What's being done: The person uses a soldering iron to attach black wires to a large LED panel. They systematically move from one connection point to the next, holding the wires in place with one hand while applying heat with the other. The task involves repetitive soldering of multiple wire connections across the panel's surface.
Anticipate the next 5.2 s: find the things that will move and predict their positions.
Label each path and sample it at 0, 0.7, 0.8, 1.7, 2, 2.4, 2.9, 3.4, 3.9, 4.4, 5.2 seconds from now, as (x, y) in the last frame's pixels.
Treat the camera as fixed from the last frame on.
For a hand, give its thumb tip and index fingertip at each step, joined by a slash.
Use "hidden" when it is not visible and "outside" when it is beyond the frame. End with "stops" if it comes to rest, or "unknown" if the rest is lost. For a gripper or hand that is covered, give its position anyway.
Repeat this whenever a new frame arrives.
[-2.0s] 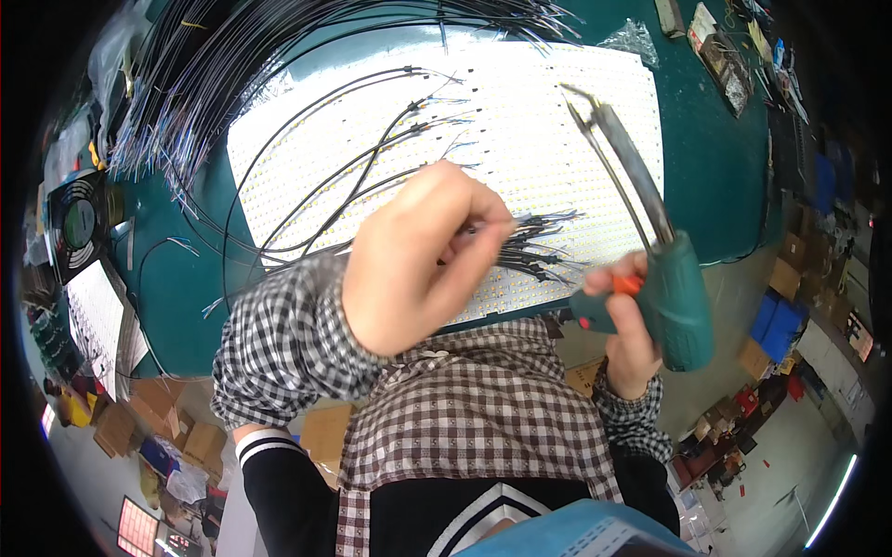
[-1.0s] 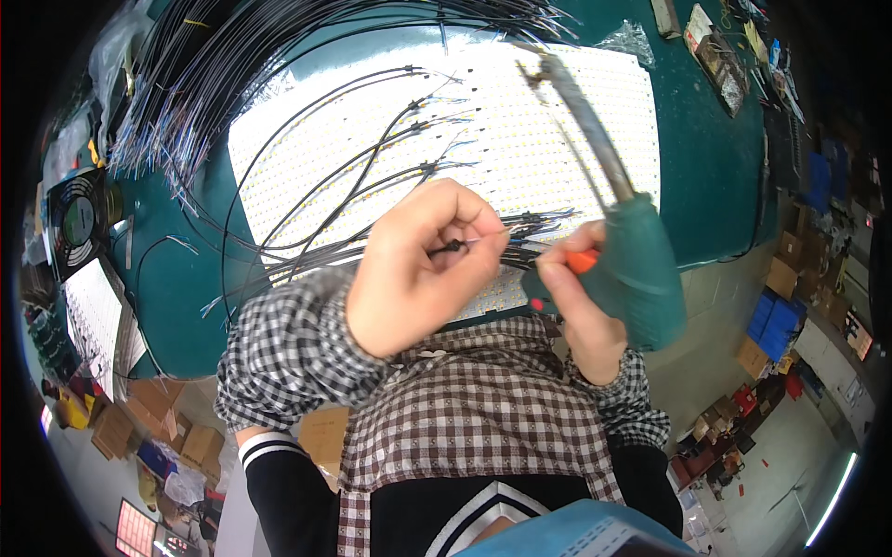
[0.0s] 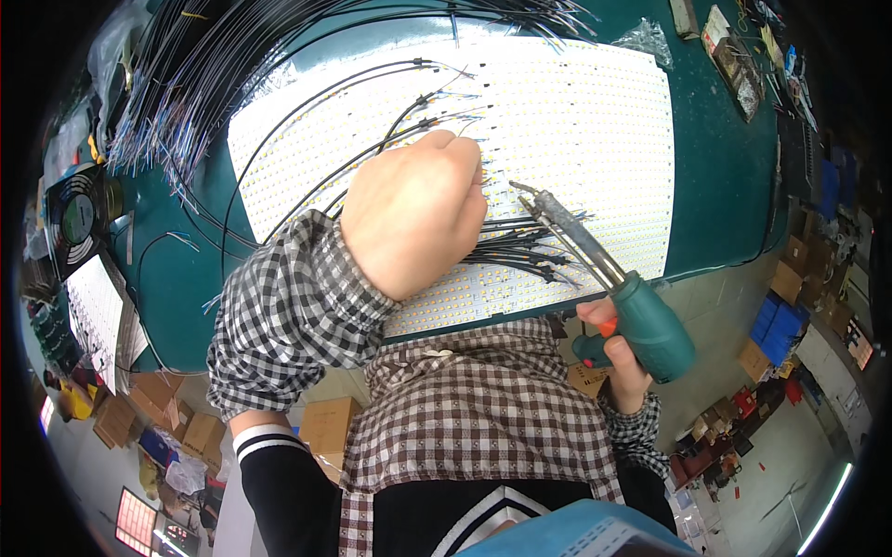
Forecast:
green soldering gun: (636, 295) (615, 296) (615, 296) (635, 293) (644, 287) (658, 281) (631, 295) (619, 294) (625, 297) (678, 274) (708, 258)
black wire with stripped ends: (333, 209) hidden hidden (331, 216) (331, 219) (332, 220) (342, 230) (344, 229) hidden hidden (329, 188)
right hand: (597, 343)/(608, 293) (568, 341)/(594, 289) (567, 339)/(596, 287) (589, 339)/(601, 295) (616, 334)/(600, 291) (635, 327)/(619, 281) (584, 341)/(599, 302) (575, 339)/(593, 297) (575, 343)/(594, 299) (656, 311)/(638, 276) (701, 295)/(673, 250)

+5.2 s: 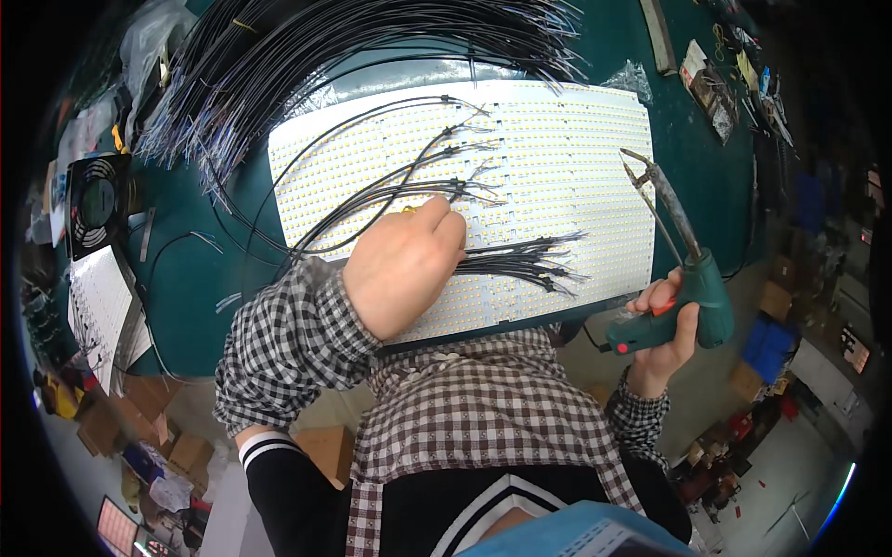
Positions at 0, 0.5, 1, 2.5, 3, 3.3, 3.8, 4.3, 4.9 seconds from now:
green soldering gun: (701, 273) (695, 281) (679, 290) (614, 319) (607, 317) (620, 309) (670, 275) (660, 297) (643, 308)
black wire with stripped ends: hidden (357, 254) (349, 259) (361, 246) (360, 250) (360, 252) (364, 254) (368, 256) (378, 249)
left hand: (453, 252)/(449, 242) (482, 239)/(484, 227) (473, 227)/(473, 219) (479, 228)/(477, 223) unknown
right hand: (695, 306)/(669, 269) (690, 320)/(665, 275) (670, 333)/(642, 293) (577, 357)/(586, 323) (570, 353)/(580, 328) (592, 344)/(593, 320) (659, 306)/(639, 278) (650, 339)/(629, 298) (632, 346)/(610, 322)

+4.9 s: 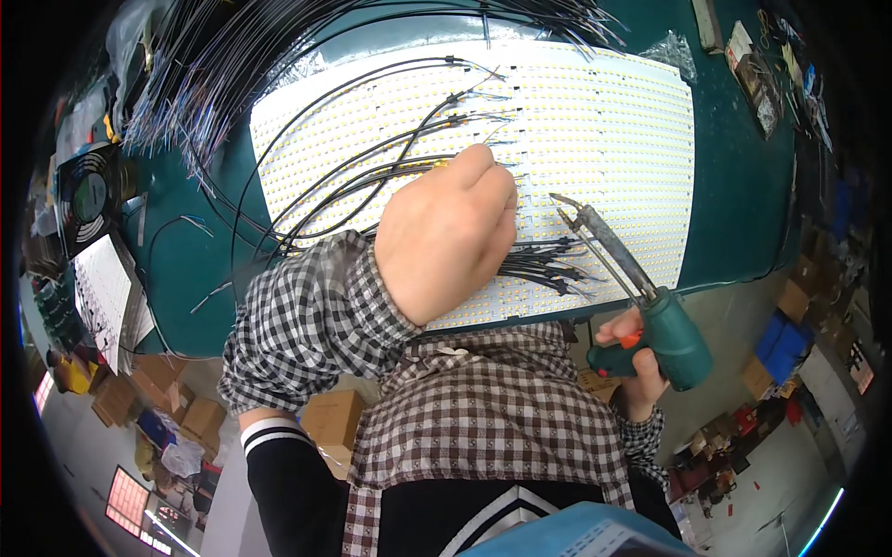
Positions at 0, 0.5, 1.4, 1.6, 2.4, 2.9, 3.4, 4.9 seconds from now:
green soldering gun: (661, 309) (648, 321) (640, 324) (639, 324) (630, 322) (647, 323) (687, 307) (701, 307)
black wire with stripped ends: (362, 231) (366, 228) (371, 213) (372, 213) hidden hidden hidden (359, 218)
right hand: (643, 353)/(622, 319) (618, 362)/(612, 327) (602, 363)/(606, 333) (600, 364)/(605, 332) (587, 363)/(604, 324) (608, 362)/(616, 327) (669, 352)/(645, 318) (682, 352)/(663, 307)

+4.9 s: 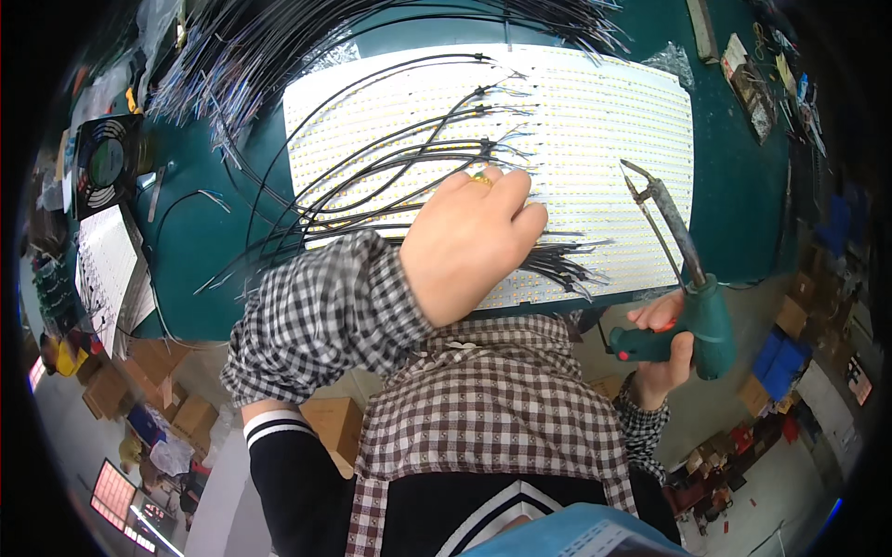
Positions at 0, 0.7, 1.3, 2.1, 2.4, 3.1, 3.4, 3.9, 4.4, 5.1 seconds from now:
green soldering gun: (704, 295) (703, 296) (699, 301) (693, 302) (688, 314) (676, 310) (670, 317) (646, 326) (639, 325) (635, 324)
black wire with stripped ends: (383, 227) (358, 234) (357, 215) (366, 236) (372, 230) (370, 226) (373, 218) stops
left hand: (512, 234)/(520, 219) (482, 239)/(490, 222) (500, 188)/(502, 174) (500, 219)/(500, 212) (506, 220)/(509, 214) (505, 231)/(511, 225) (505, 219)/(508, 211) stops
right hand: (688, 339)/(667, 298) (687, 340)/(663, 304) (683, 344)/(659, 308) (675, 344)/(655, 308) (666, 356)/(646, 322) (655, 359)/(640, 314) (651, 364)/(634, 325) (610, 363)/(614, 335) (602, 363)/(613, 325) (597, 362)/(613, 318)

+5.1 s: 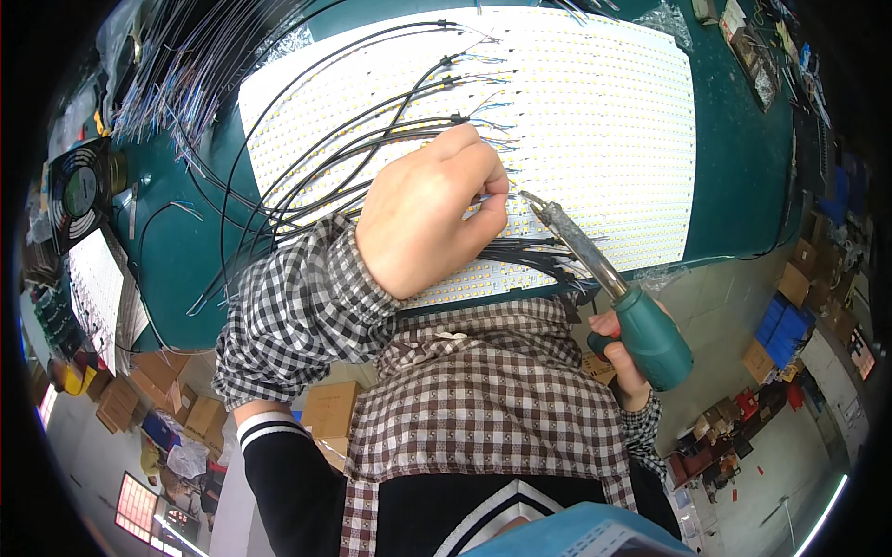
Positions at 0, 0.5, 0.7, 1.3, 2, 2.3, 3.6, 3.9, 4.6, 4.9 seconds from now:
green soldering gun: (636, 306) (635, 309) (634, 308) (630, 307) (654, 305) (657, 304) (637, 307) (633, 305) (693, 247) (702, 260)
black wire with stripped ends: (344, 210) (345, 209) (345, 210) (345, 212) (349, 215) (352, 215) hidden (357, 210) (361, 197) (363, 192)
right hand: (596, 348)/(612, 299) (597, 349)/(608, 308) (594, 349)/(609, 305) (592, 346)/(609, 302) (617, 344)/(625, 301) (634, 343)/(621, 296) (598, 346)/(612, 304) (593, 345)/(613, 299) (663, 276)/(639, 271) (675, 295)/(661, 282)

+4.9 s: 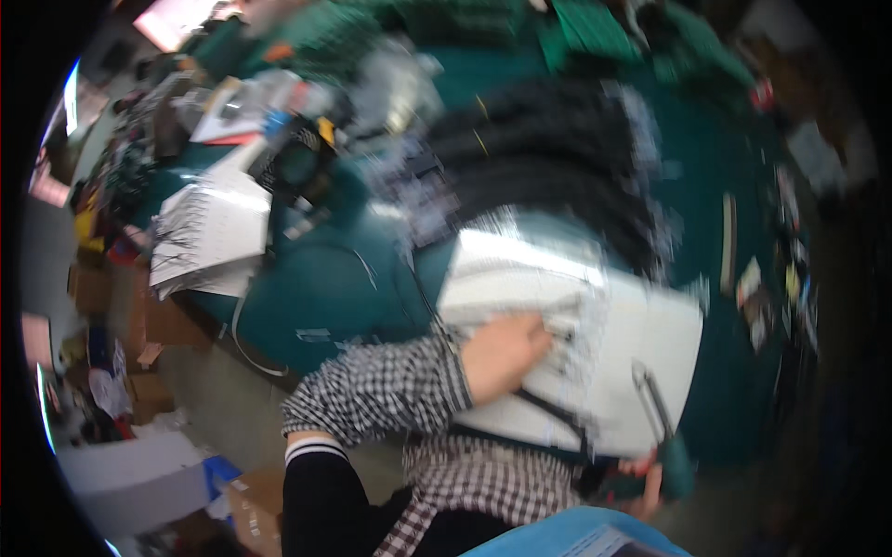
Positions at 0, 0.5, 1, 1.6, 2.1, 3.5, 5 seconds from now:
green soldering gun: (673, 450) (668, 454) (667, 456) (667, 460) (658, 461) (615, 480) (625, 481)
black wire with stripped ends: hidden (457, 367) (454, 366) (476, 368) stops
left hand: (531, 353)/(539, 343) (532, 411)/(539, 398) (524, 408)/(528, 402) (561, 395)/(567, 389) (549, 387)/(552, 384) stops
right hand: (649, 475)/(639, 467) (648, 484)/(647, 449) (650, 483)/(643, 453) (651, 485)/(636, 467) (641, 489)/(627, 470) (578, 500)/(596, 478) (594, 502)/(603, 482)

